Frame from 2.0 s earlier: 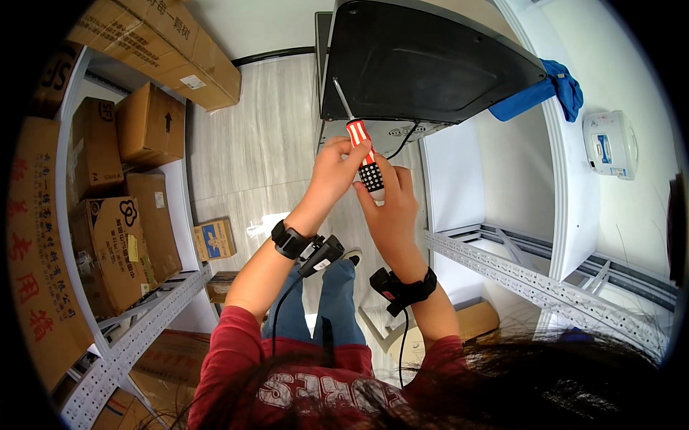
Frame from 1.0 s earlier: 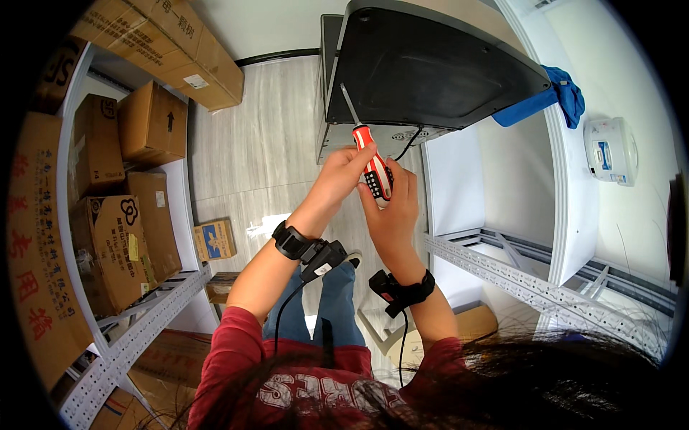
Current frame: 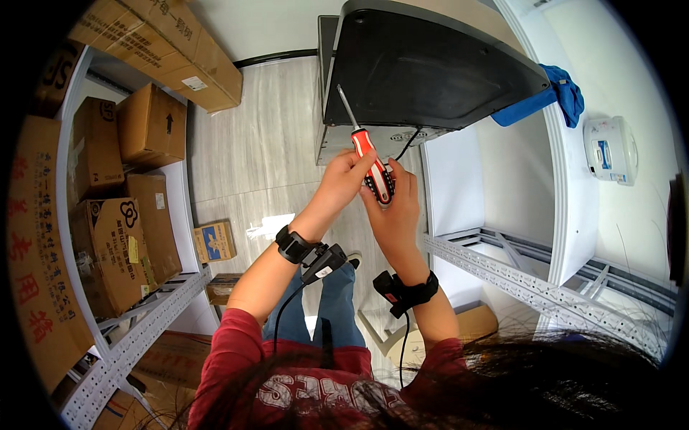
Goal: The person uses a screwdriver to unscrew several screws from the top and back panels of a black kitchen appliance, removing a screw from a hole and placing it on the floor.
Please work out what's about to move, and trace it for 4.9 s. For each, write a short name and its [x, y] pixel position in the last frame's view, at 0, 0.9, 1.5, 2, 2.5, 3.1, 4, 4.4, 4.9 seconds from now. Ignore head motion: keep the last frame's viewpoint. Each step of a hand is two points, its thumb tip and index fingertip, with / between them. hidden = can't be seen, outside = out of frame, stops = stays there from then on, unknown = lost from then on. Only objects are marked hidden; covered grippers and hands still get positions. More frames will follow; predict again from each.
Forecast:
screwdriver with stars-and-stripes handle: [364, 145] [363, 148] [361, 146] [362, 145] [362, 147] [364, 145] [363, 148] [364, 151] [459, 189]
small metal screw: [339, 86] [340, 87] [339, 85] [339, 86] [340, 89] [339, 88] [340, 89] [340, 91] [464, 114]
left hand: [373, 150]/[374, 173] [371, 148]/[372, 163] [367, 148]/[373, 154] [363, 147]/[371, 152] [362, 150]/[371, 154] [365, 145]/[372, 150] [360, 149]/[362, 137] [361, 153]/[364, 140] [451, 188]/[454, 171]
right hand: [370, 184]/[391, 159] [364, 192]/[387, 168] [367, 184]/[384, 164] [358, 189]/[383, 167] [357, 192]/[382, 171] [361, 186]/[384, 166] [370, 183]/[383, 162] [372, 185]/[381, 167] [451, 229]/[469, 212]

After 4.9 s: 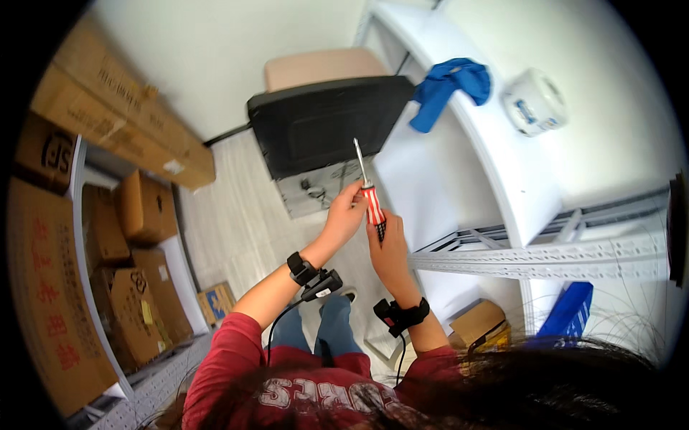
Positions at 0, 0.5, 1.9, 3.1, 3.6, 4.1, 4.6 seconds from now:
screwdriver with stars-and-stripes handle: [370, 196] [489, 251] [513, 230] [315, 211] [295, 214] [299, 208] [303, 205]
small metal screw: [355, 140] [505, 206] hidden hidden hidden hidden hidden
left hand: [365, 197]/[366, 184] [505, 209]/[503, 199] [509, 201]/[513, 198] [310, 205]/[303, 193] [291, 209]/[288, 201] [298, 204]/[294, 195] [302, 204]/[298, 196]
right hand: [370, 226]/[382, 209] [478, 271]/[494, 263] [508, 238]/[513, 243] [315, 231]/[324, 214] [293, 231]/[302, 218] [299, 227]/[309, 214] [305, 225]/[314, 211]

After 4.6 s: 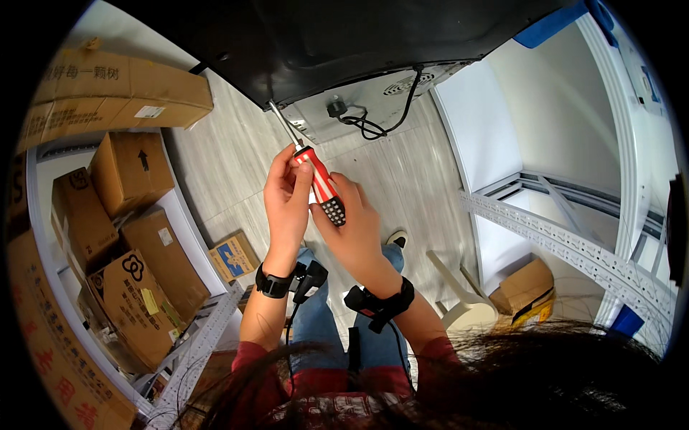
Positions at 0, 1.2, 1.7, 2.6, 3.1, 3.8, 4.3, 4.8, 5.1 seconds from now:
screwdriver with stars-and-stripes handle: [309, 164] [310, 165] [312, 164] [312, 166] [316, 171] [321, 166] [323, 167] [323, 166] [327, 176]
small metal screw: [271, 103] [269, 102] [270, 102] [273, 104] [277, 104] [278, 105] [280, 105] [278, 103] [285, 110]
left hand: [307, 162]/[299, 144] [311, 163]/[318, 154] [310, 162]/[321, 155] [305, 156]/[322, 154] [310, 156]/[324, 159] [313, 153]/[329, 158] [316, 153]/[331, 157] [324, 156]/[333, 166] [333, 171]/[338, 173]
right hand: [315, 206]/[334, 175] [324, 209]/[343, 181] [328, 212]/[343, 185] [328, 215]/[335, 198] [330, 207]/[347, 185] [335, 203]/[347, 181] [334, 204]/[345, 184] [327, 210]/[347, 185] [331, 219]/[351, 191]

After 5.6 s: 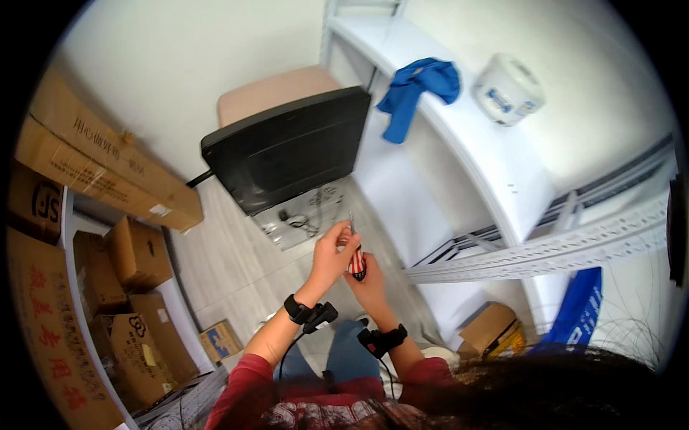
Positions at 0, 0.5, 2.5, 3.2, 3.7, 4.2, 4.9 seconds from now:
screwdriver with stars-and-stripes handle: [355, 254] [481, 267] [508, 206] [508, 202] [377, 221] [308, 244] [325, 227]
small metal screw: [351, 214] [525, 235] hidden hidden [512, 201] hidden hidden
left hand: [358, 236]/[352, 224] [510, 228]/[518, 222] [499, 207]/[500, 205] [492, 201]/[494, 196] [365, 221]/[364, 220] [302, 242]/[297, 235] [327, 226]/[318, 219]
right hand: [346, 274]/[359, 259] [468, 285]/[481, 274] [495, 213]/[498, 214] [494, 210]/[498, 209] [380, 241]/[384, 229] [310, 266]/[313, 248] [330, 247]/[333, 229]

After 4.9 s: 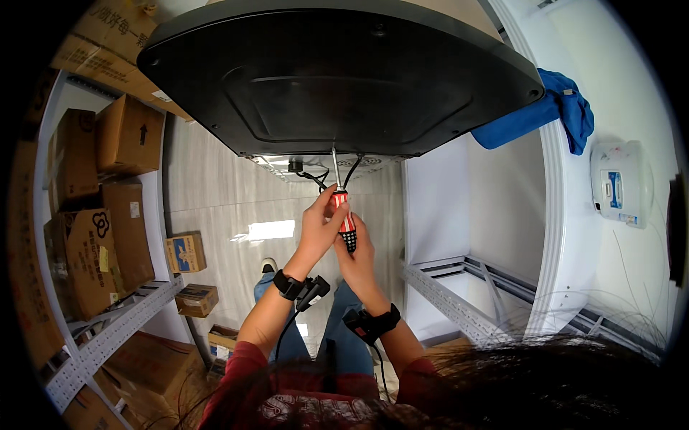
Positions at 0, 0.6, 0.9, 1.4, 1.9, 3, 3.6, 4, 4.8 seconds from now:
screwdriver with stars-and-stripes handle: [341, 204] [343, 199] [343, 198] [347, 198] [351, 201] stops
left hand: [345, 204]/[338, 188] [341, 194]/[347, 198] [343, 198]/[346, 209] [344, 200]/[348, 204] [353, 201]/[358, 203] [357, 202]/[358, 207] stops
right hand: [336, 235]/[351, 212] [349, 231]/[360, 211] [349, 230]/[357, 219] [345, 235]/[363, 218] [354, 236]/[370, 221] [347, 239]/[362, 223] [358, 237]/[377, 221] stops

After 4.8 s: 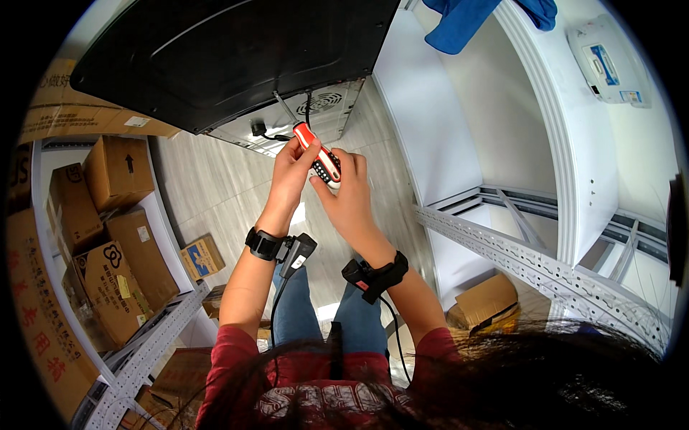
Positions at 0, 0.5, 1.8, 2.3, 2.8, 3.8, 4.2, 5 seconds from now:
screwdriver with stars-and-stripes handle: [307, 138] [307, 140] [472, 221] [501, 240] [473, 234] [434, 203] [389, 184] [379, 179]
small metal screw: [276, 94] [277, 97] [494, 161] hidden hidden hidden hidden hidden
left hand: [316, 139]/[320, 141] [315, 144]/[319, 143] [475, 224]/[480, 197] [508, 231]/[520, 226] [431, 199]/[429, 201] [426, 219]/[422, 211] [393, 196]/[389, 197] [381, 186]/[375, 185]
right hand: [318, 173]/[337, 149] [324, 170]/[333, 153] [441, 239]/[467, 224] [474, 262]/[498, 251] [451, 257]/[469, 247] [416, 230]/[432, 219] [386, 204]/[392, 195] [373, 193]/[379, 187]

